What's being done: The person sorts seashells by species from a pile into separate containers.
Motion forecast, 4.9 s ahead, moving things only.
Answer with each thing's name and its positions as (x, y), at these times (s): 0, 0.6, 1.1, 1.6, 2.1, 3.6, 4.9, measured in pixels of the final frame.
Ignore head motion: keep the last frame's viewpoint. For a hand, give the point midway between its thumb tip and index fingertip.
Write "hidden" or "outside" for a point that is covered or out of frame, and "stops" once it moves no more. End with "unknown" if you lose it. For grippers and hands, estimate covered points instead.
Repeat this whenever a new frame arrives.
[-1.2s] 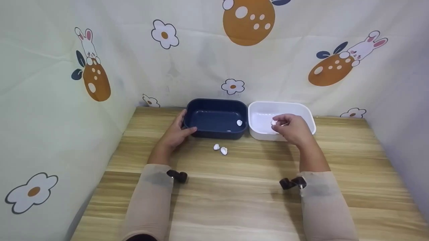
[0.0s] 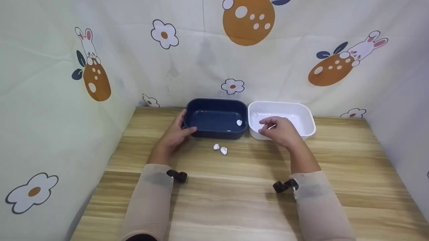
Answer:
white seashell: (224, 151) (224, 151) (224, 151) (224, 150) (224, 151) (226, 125) (222, 131)
right hand: (257, 130) (229, 136) (225, 146) (223, 154) (221, 155) (223, 128) (218, 136)

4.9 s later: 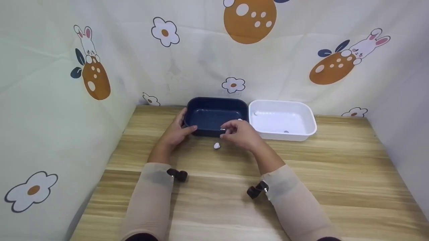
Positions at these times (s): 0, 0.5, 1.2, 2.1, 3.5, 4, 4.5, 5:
white seashell: (217, 145) (217, 145) (217, 146) (217, 152) (229, 115) hidden hidden hidden
right hand: (219, 135) (217, 144) (215, 149) (213, 155) (226, 119) (229, 121) (237, 127) (245, 126)

